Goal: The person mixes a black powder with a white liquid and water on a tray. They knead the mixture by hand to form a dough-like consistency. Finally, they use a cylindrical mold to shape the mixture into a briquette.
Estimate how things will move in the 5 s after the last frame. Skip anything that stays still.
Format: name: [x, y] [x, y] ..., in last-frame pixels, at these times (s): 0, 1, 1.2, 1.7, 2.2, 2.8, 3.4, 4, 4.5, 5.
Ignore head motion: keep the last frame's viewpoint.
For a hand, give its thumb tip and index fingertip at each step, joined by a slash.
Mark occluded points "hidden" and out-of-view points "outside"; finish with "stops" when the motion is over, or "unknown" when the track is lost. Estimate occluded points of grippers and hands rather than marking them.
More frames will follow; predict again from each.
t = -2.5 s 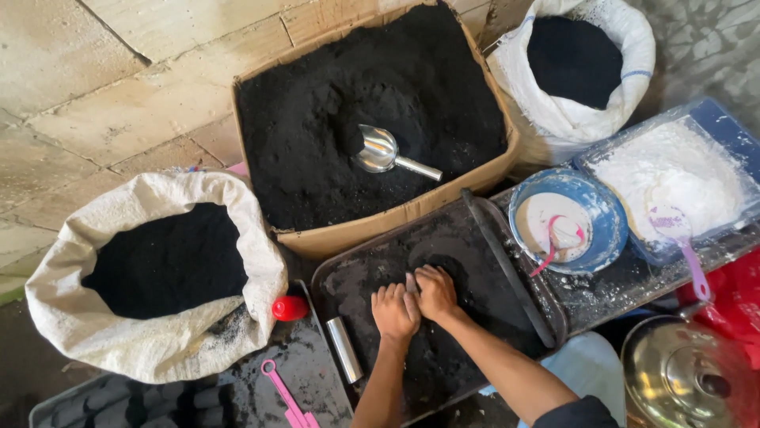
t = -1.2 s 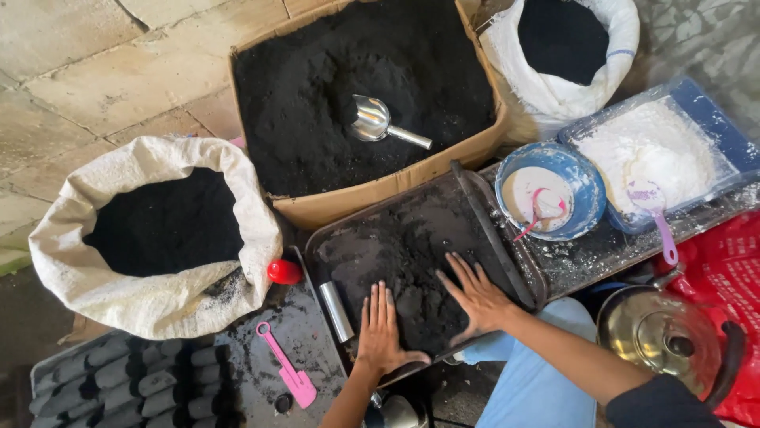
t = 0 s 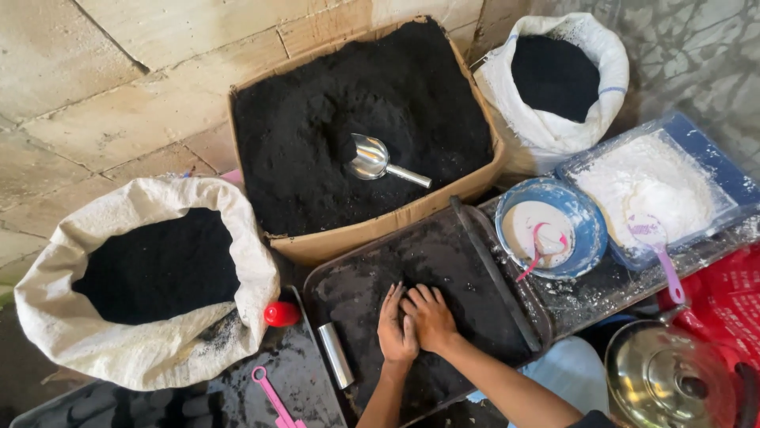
left hand: [409, 313]/[404, 286] [422, 328]/[393, 298] [420, 325]/[391, 296] [447, 360]/[401, 299] [437, 342]/[395, 308] [416, 329]/[400, 310] [408, 318]/[403, 302] [404, 319]/[397, 308] [404, 297]/[401, 279] [409, 324]/[402, 308]
right hand: [405, 315]/[404, 302] [407, 290]/[415, 253] [388, 283]/[387, 253] [401, 349]/[402, 299] [401, 311]/[404, 305] [423, 331]/[423, 282] [406, 324]/[408, 302] [403, 299]/[413, 305] [395, 378]/[418, 313] [409, 343]/[403, 312]

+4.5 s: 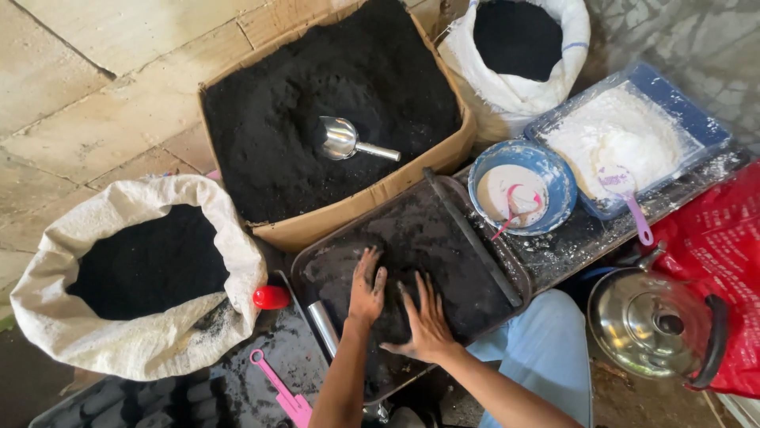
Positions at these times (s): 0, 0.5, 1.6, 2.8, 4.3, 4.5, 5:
left hand: [382, 269]/[380, 253] [390, 295]/[384, 281] [353, 256]/[338, 243] [376, 270]/[379, 279] [388, 310]/[374, 287] stops
right hand: [381, 346]/[398, 283] [394, 313]/[384, 284] [411, 253]/[414, 229] [382, 256]/[395, 267] [400, 301]/[394, 280] [388, 284]/[391, 257] [425, 334]/[437, 263]

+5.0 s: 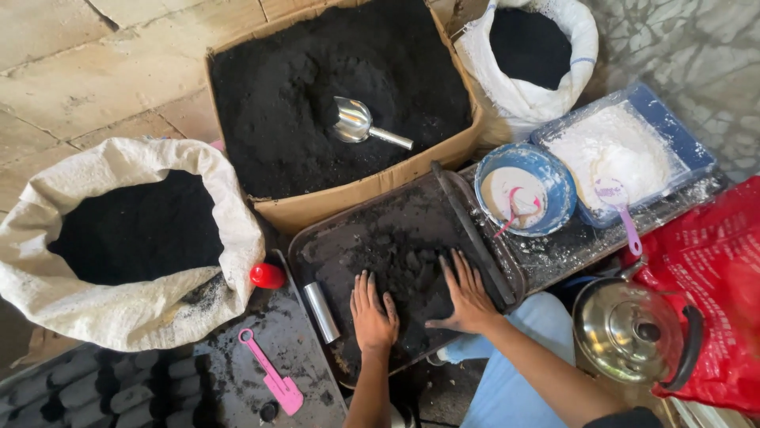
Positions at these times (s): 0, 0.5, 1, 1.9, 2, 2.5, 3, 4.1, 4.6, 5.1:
black powder mixture: [411, 279] [391, 280] [389, 274] [393, 280] [392, 281] [387, 275] [396, 282] [386, 283] [386, 288] [398, 270]
left hand: [386, 294]/[371, 274] [380, 295]/[368, 271] [381, 292]/[368, 270] [382, 292]/[367, 270] [383, 293]/[368, 272] [382, 295]/[368, 276] [381, 294]/[368, 274] [363, 285]/[359, 269] [357, 308]/[356, 296] [370, 257]/[352, 239]
right hand: [423, 324]/[440, 255] [368, 271]/[367, 246] [361, 238]/[371, 243] [357, 261]/[350, 243] [364, 276]/[356, 251] [366, 260]/[379, 265] [407, 260]/[401, 248] [381, 329]/[383, 267] [377, 266]/[377, 247] [408, 259]/[410, 235]

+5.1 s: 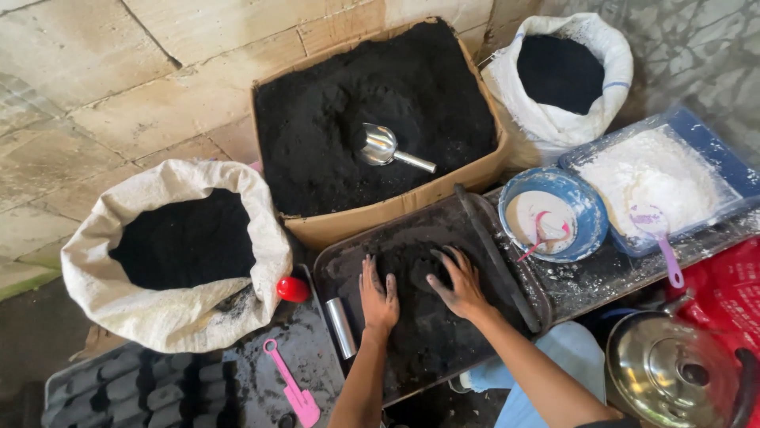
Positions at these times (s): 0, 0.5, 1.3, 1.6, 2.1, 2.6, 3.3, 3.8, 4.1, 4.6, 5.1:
black powder mixture: [417, 291] [416, 289] [410, 283] [407, 304] [405, 307] [409, 303] [405, 298] [409, 299] [404, 293] [419, 303] [412, 287]
left hand: [389, 277]/[373, 259] [398, 273]/[402, 261] [394, 278]/[402, 274] [396, 318]/[391, 295] [400, 320]/[383, 295] [407, 318]/[385, 292] [407, 311]/[383, 289] [399, 317]/[385, 292] [399, 316]/[384, 292] [385, 304]/[367, 286] [399, 277]/[405, 264]
right hand: [427, 280]/[430, 256] [407, 276]/[410, 270] [416, 268]/[413, 268] [413, 319]/[412, 293] [392, 308]/[399, 292] [393, 282]/[398, 270] [373, 270]/[370, 265] [396, 298]/[403, 292] [391, 274]/[403, 279] [448, 273]/[437, 259] [407, 287]/[406, 279]

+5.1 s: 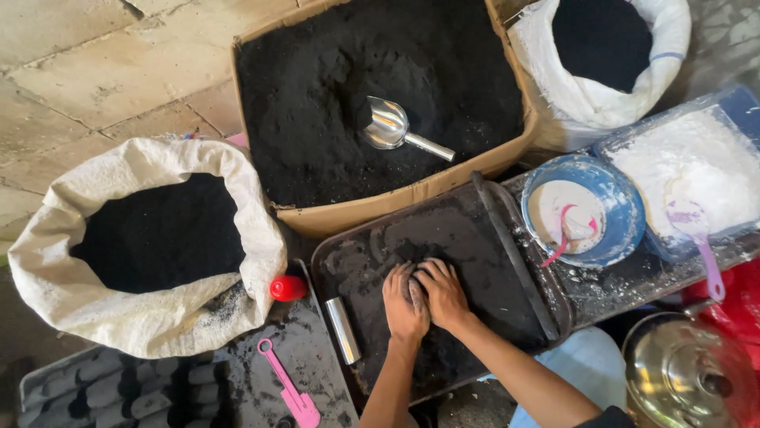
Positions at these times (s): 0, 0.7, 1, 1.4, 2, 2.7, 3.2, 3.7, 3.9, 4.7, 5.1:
black powder mixture: [422, 291] [424, 302] [425, 322] [416, 300] [420, 296] [416, 303] [414, 297] stops
left hand: [409, 283]/[415, 267] [399, 286]/[408, 282] [406, 352]/[404, 322] [398, 322]/[384, 294] [401, 288]/[400, 269] [397, 329]/[387, 306] [401, 321]/[390, 299] [399, 321]/[386, 297] stops
right hand: [415, 288]/[414, 278] [422, 273]/[420, 270] [422, 365]/[429, 302] [417, 322]/[415, 294] [409, 287]/[411, 265] [401, 322]/[402, 282] [396, 280]/[401, 261] [411, 251]/[418, 227] [373, 272]/[373, 247] [441, 287]/[436, 271] [401, 274]/[408, 241]

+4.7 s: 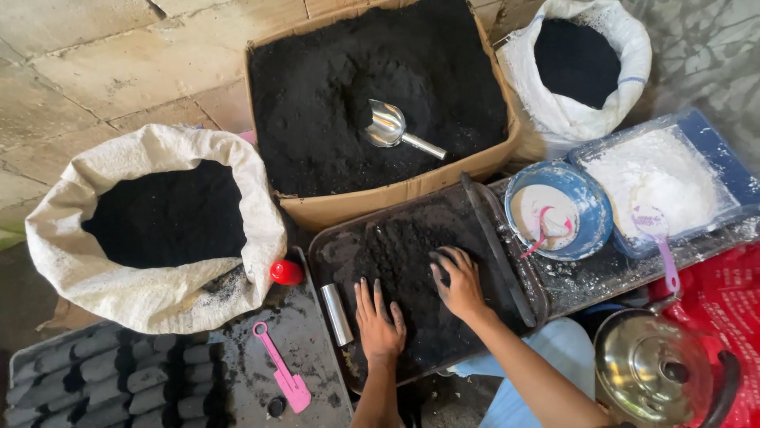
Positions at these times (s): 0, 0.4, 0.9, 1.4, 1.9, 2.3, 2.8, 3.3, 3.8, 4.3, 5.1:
black powder mixture: [412, 279] [408, 279] [409, 274] [407, 283] [405, 284] [408, 287] [411, 275] [417, 285] [424, 297] [396, 279] [437, 290]
left hand: [394, 303]/[376, 280] [395, 301]/[379, 279] [396, 300]/[381, 279] [393, 302]/[382, 279] [393, 300]/[379, 277] [382, 297]/[361, 280] [405, 270]/[399, 248] [414, 271]/[408, 277] [393, 291]/[389, 271] [372, 263]/[363, 246] [441, 292]/[431, 264]
right hand: [434, 272]/[430, 258] [397, 260]/[404, 231] [401, 288]/[404, 267] [392, 293]/[390, 249] [391, 277]/[397, 274] [423, 273]/[423, 261] [406, 265]/[401, 249] [413, 270]/[422, 281] [438, 278]/[441, 260] [394, 293]/[391, 263] [448, 269]/[452, 247]

